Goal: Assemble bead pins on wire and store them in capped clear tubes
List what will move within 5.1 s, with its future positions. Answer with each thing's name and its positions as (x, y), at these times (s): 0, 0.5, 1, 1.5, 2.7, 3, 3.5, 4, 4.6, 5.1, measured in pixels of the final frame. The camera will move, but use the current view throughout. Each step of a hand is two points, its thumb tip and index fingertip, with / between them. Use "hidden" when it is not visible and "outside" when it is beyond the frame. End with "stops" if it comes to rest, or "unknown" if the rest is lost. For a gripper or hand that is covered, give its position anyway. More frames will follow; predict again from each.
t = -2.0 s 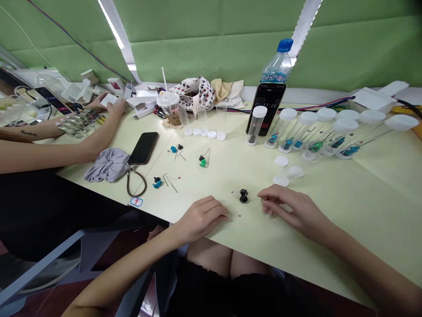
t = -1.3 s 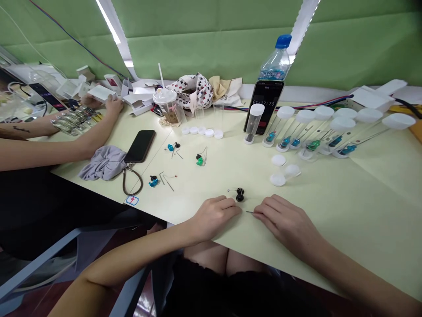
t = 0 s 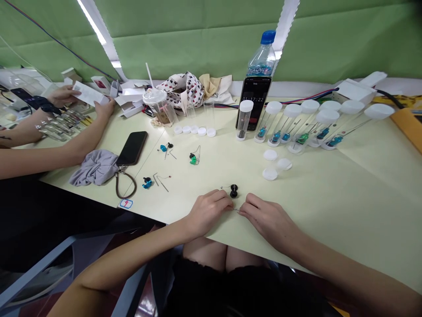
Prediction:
small metal hex key: (237, 210) (236, 208) (236, 210) (236, 209) (235, 211) (238, 211) (238, 209) (249, 201) (254, 194) (263, 185)
black bead with bent wire: (234, 188) (234, 188) (234, 188) (234, 188) (234, 188) (234, 188) (234, 188) (233, 187) (236, 188) (249, 173)
left hand: (229, 206)/(231, 208) (225, 204)/(229, 206) (226, 204)/(230, 208) (226, 204)/(229, 207) (225, 206)/(230, 210) (228, 207)/(229, 208) (230, 213)/(226, 213) (227, 203)/(222, 191) (241, 197)/(232, 184) (256, 183)/(239, 165)
right hand: (246, 211)/(247, 217) (248, 215)/(241, 212) (249, 216)/(242, 216) (247, 216)/(242, 215) (245, 216)/(240, 215) (242, 212)/(239, 215) (243, 213)/(242, 215) (253, 201)/(252, 200) (257, 196)/(257, 195) (266, 192)/(264, 189)

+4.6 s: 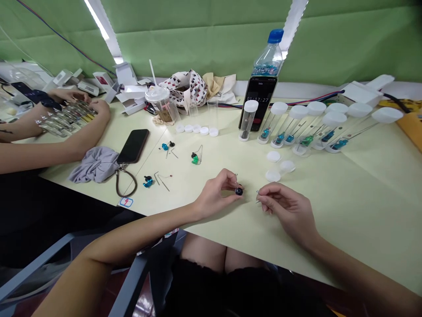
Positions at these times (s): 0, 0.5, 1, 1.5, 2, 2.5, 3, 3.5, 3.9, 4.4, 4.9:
small metal hex key: (258, 196) (268, 187) (264, 189) (263, 187) (265, 186) (263, 186) (262, 186) (260, 187) (260, 190) (259, 183) (262, 188)
black bead with bent wire: (239, 189) (252, 172) (245, 175) (253, 179) (255, 181) (255, 182) (253, 183) (251, 184) (247, 185) (243, 177) (243, 181)
left hand: (244, 199)/(235, 185) (261, 185)/(244, 166) (253, 186)/(245, 173) (253, 182)/(259, 179) (256, 183)/(264, 182) (256, 184)/(262, 182) (256, 187)/(262, 184) (256, 189)/(261, 186) (258, 191)/(258, 192) (251, 180)/(249, 183) (254, 186)/(252, 189)
right hand: (261, 198)/(261, 197) (270, 194)/(268, 191) (267, 197)/(266, 193) (269, 194)/(267, 193) (271, 193)/(268, 192) (275, 196)/(267, 191) (280, 198)/(266, 191) (272, 194)/(263, 191) (265, 192)/(263, 195) (270, 193)/(266, 188) (273, 189)/(272, 193)

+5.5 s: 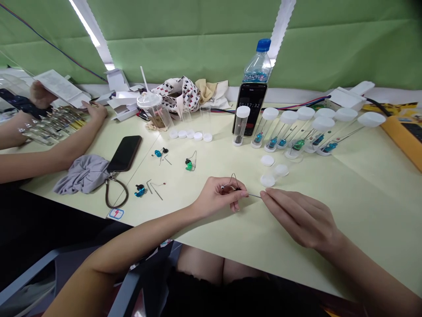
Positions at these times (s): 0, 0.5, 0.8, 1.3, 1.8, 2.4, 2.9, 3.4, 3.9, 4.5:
right hand: (278, 209)/(262, 200) (268, 198)/(259, 195) (261, 201)/(256, 190) (271, 203)/(259, 192) (267, 198)/(265, 199) (272, 210)/(256, 202) (273, 205)/(259, 198) (263, 203)/(255, 190) (273, 206)/(257, 195) (266, 201)/(256, 199)

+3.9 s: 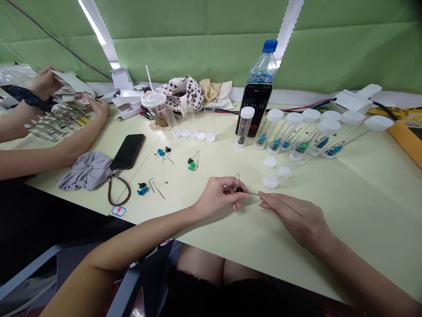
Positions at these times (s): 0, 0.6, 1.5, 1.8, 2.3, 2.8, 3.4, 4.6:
right hand: (276, 208)/(261, 196) (269, 203)/(260, 201) (282, 215)/(260, 202) (280, 213)/(260, 202) (265, 206)/(255, 193) (275, 208)/(258, 193) (272, 207)/(256, 200) (279, 215)/(259, 204)

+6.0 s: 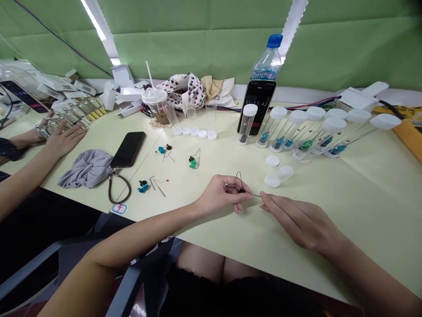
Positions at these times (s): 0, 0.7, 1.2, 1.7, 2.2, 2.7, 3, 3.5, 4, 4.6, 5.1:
small metal hex key: (257, 195) (260, 201) (260, 200) (261, 198) (262, 198) (261, 198) (262, 196) (252, 206) (255, 207) stops
black bead with bent wire: (241, 191) (243, 194) (242, 193) (245, 192) (245, 192) (245, 190) (244, 184) (244, 181) (237, 174) (240, 174) (242, 169)
black round base with stem: hidden hidden hidden hidden hidden hidden (238, 194) (238, 194) (238, 194) (238, 197) (247, 190)
left hand: (255, 199)/(250, 197) (257, 203)/(252, 200) (256, 202)/(251, 200) (252, 201)/(254, 195) (251, 201)/(253, 188) (253, 200)/(252, 188) (250, 192)/(248, 184) (245, 181)/(253, 181) (240, 174)/(241, 174) (242, 177)/(243, 171) (245, 171)/(244, 166)
right hand: (279, 214)/(263, 205) (270, 206)/(270, 210) (268, 200)/(269, 215) (269, 197)/(269, 213) (269, 195)/(270, 212) (268, 194)/(270, 214) (272, 195)/(272, 213) (262, 204)/(266, 216) (260, 200)/(258, 200) (244, 199)/(240, 197) (258, 193)/(252, 192)

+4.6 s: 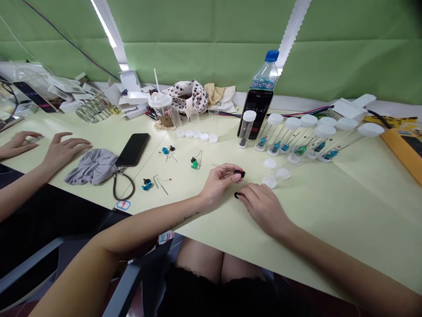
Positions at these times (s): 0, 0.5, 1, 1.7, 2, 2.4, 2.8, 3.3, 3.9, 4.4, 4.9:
black bead with bent wire: (239, 173) (241, 169) (241, 174) (243, 179) (244, 180) (243, 179) (243, 179) stops
black round base with stem: (237, 195) (245, 188) (254, 181) stops
left hand: (241, 176)/(242, 171) (243, 171)/(243, 166) (243, 179)/(242, 172) (246, 183)/(243, 177) (247, 184)/(244, 179) (246, 182)/(243, 177) (246, 183)/(243, 178) (247, 184)/(243, 179) (247, 185)/(242, 181) (247, 187)/(242, 181) (248, 189)/(244, 182)
right hand: (242, 197)/(239, 195) (255, 191)/(250, 190) (253, 189)/(253, 181) (252, 191)/(253, 188) stops

